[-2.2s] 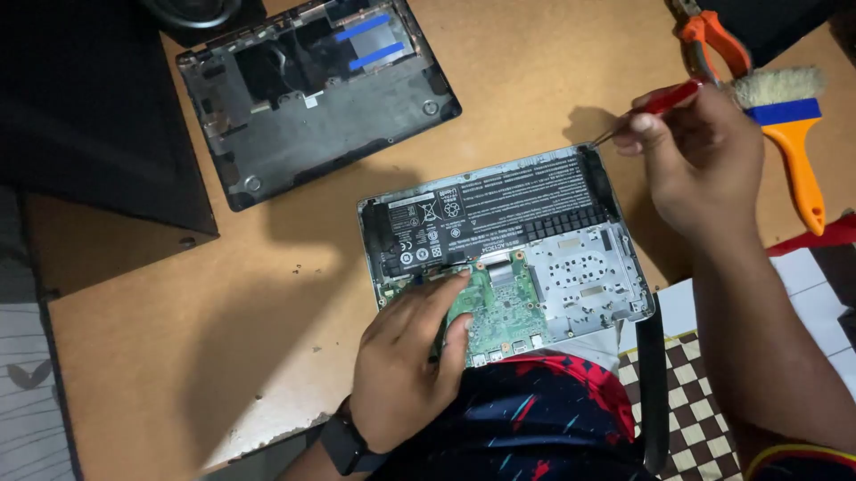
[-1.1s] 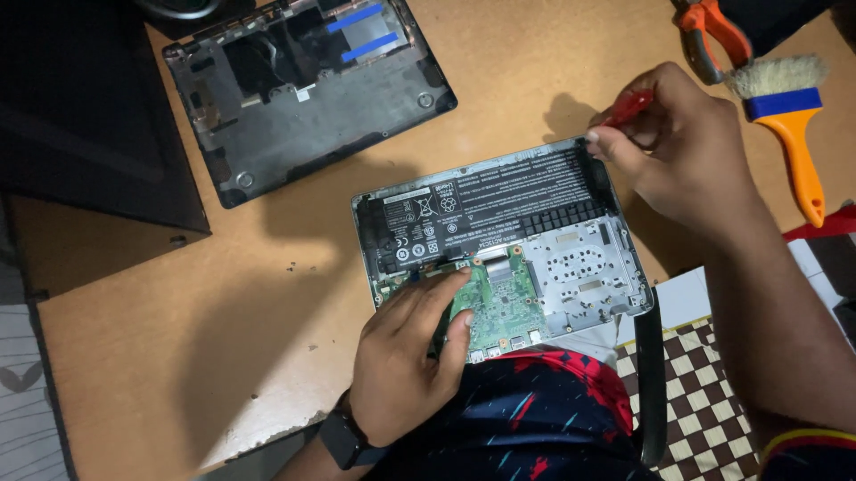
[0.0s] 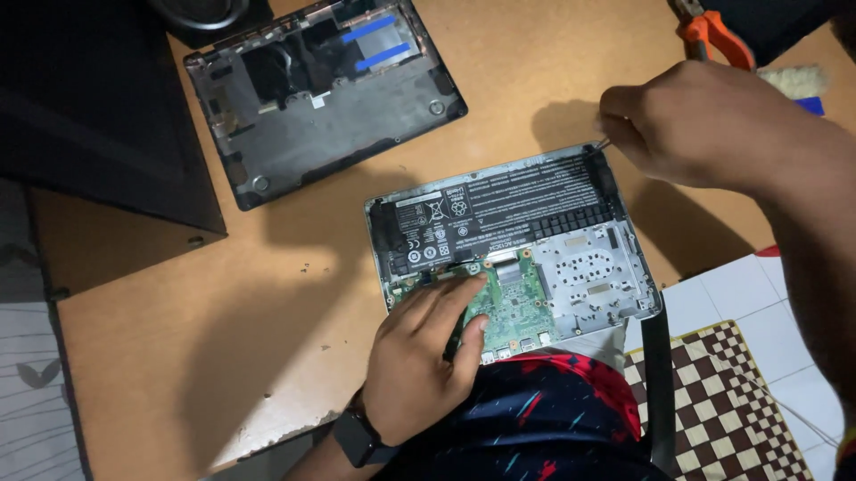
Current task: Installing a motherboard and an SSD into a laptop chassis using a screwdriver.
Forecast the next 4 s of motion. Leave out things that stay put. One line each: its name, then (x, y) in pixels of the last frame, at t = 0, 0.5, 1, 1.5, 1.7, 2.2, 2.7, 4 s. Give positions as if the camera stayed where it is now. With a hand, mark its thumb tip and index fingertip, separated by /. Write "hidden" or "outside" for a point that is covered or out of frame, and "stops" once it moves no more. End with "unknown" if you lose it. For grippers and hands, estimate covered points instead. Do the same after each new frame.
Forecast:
red-handled screwdriver: (605, 142) (599, 144) (604, 138) (610, 132) (604, 136) (602, 141) hidden (733, 139)
left hand: (479, 320)/(482, 280) (480, 323)/(482, 282) (481, 323)/(491, 292) (476, 319)/(484, 289) (479, 321)/(488, 293) (482, 322)/(492, 291) (484, 321)/(494, 291) (444, 379)/(441, 331)
right hand: (614, 122)/(638, 132) (596, 132)/(611, 117) (598, 131)/(598, 110) (613, 137)/(607, 117) (615, 126)/(608, 122) (612, 134)/(599, 112) (614, 138)/(591, 122) (765, 114)/(811, 68)

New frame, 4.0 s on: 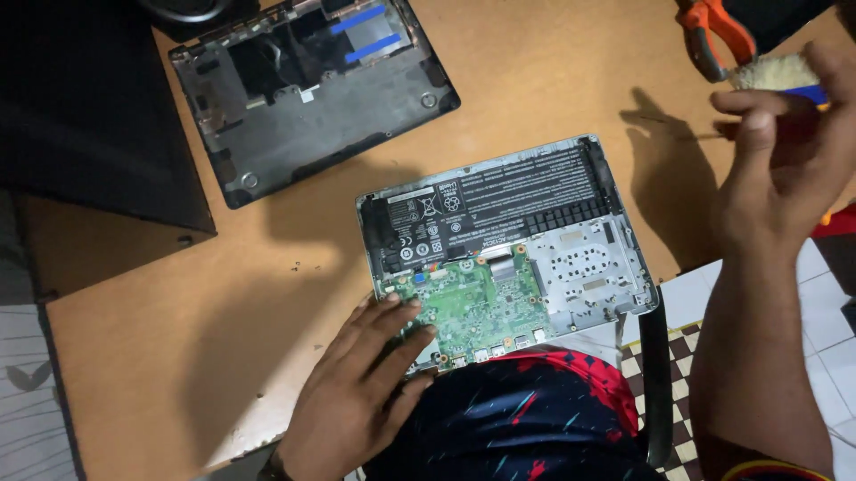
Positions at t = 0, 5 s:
left hand: (433, 379)/(430, 331) (303, 289)/(312, 276)
right hand: (762, 104)/(810, 55) (661, 6)/(641, 12)

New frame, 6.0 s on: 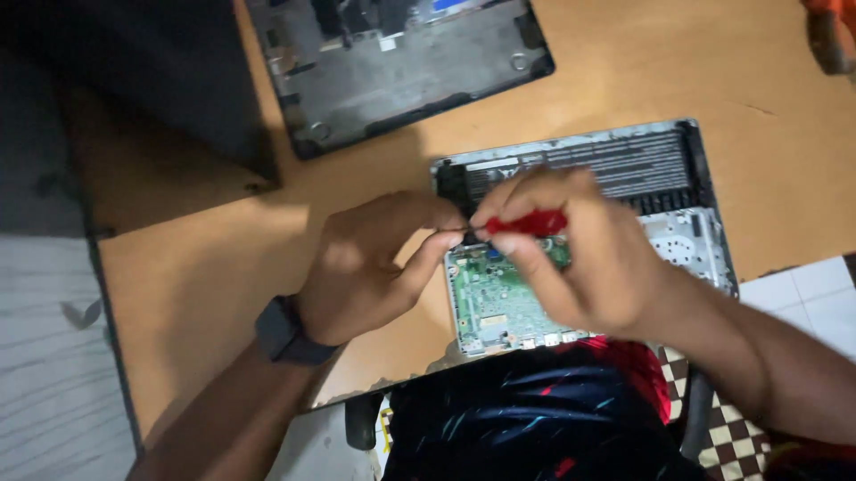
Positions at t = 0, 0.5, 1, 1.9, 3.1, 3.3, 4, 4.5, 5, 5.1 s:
red-handled screwdriver: (506, 226) (540, 257) (541, 254) (473, 195) (464, 209) (463, 216) (449, 234) hidden hidden hidden
left hand: (452, 234)/(456, 225) (469, 253)/(483, 248) (477, 251)/(490, 246) (450, 234)/(466, 231) (458, 236)/(462, 236) (457, 233)/(450, 242) (453, 237)/(453, 241) (443, 232)/(449, 247) (443, 232)/(469, 236) (460, 236)/(455, 243)
right hand: (505, 234)/(513, 205) (537, 271)/(552, 245) (540, 268)/(552, 242) (462, 218)/(474, 196) (454, 231)/(463, 205) (450, 248)/(467, 205) (483, 231)/(468, 239) (494, 218)/(478, 238) (462, 221)/(503, 231) (435, 252)/(490, 220)

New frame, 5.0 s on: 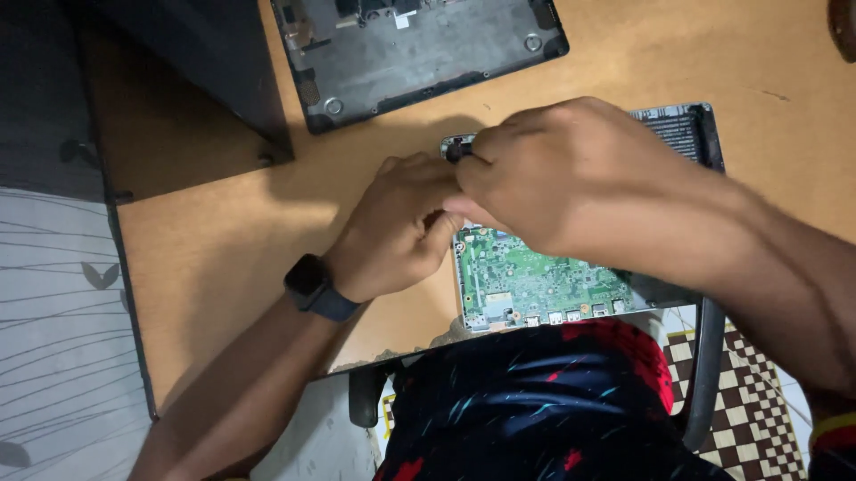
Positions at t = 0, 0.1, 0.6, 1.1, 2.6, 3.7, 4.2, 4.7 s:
red-handled screwdriver: hidden hidden (481, 203) hidden (675, 173) (564, 202) (568, 206) (546, 183)
left hand: (458, 204)/(484, 210) (475, 208)/(470, 215) (452, 210)/(470, 213) (318, 162)/(350, 159) (360, 178)/(379, 178) (488, 213)/(494, 206) (488, 212)/(496, 206) (480, 208)/(494, 191)
right hand: (478, 192)/(518, 203) (451, 220)/(506, 192) (474, 219)/(497, 195) (485, 176)/(479, 206) (669, 182)/(678, 159) (566, 204)/(571, 198) (558, 206)/(568, 196) (521, 193)/(542, 163)

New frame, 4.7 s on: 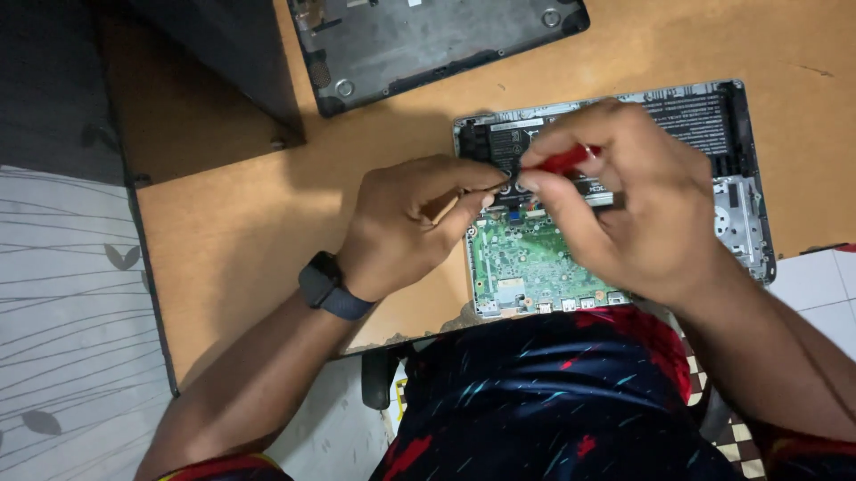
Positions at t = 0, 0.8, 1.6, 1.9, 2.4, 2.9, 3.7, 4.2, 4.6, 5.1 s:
red-handled screwdriver: (551, 166) (507, 133) (498, 151) hidden hidden hidden hidden hidden hidden hidden
left hand: (484, 193)/(498, 175) (425, 171)/(465, 131) (475, 175)/(495, 162) (478, 176)/(492, 178) (487, 170)/(483, 176) (467, 165)/(483, 155) (497, 176)/(498, 171) (485, 175)/(497, 178) (485, 171)/(490, 182) (463, 177)/(476, 167)
right hand: (525, 176)/(547, 145) (493, 151)/(486, 103) (475, 178)/(473, 114) (486, 167)/(496, 151) (522, 156)/(508, 179) (521, 163)/(448, 193) (506, 164)/(500, 173) (506, 176)/(488, 184) (522, 152)/(496, 164) (512, 154)/(500, 166)

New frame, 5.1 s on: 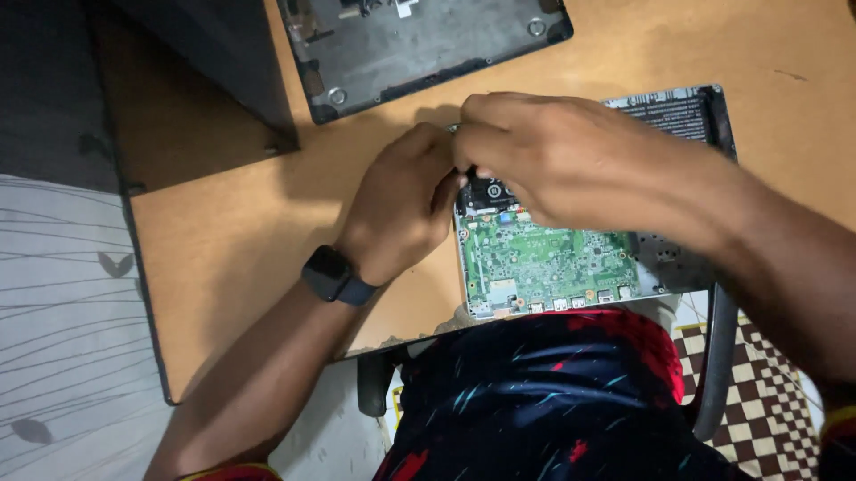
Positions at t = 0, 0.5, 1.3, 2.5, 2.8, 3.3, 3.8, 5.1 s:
left hand: (458, 176)/(471, 167) (459, 188)/(481, 162) (529, 237)/(538, 220) (526, 223)/(519, 215) (522, 218)/(516, 222) (512, 222)/(518, 219) (509, 220)/(520, 216) (527, 218)/(535, 213)
right hand: (505, 153)/(494, 165) (514, 164)/(469, 150) (619, 256)/(565, 212) (747, 195)/(692, 163) (786, 198)/(737, 167) (798, 196)/(757, 172) (792, 191)/(753, 162) (800, 193)/(760, 158)

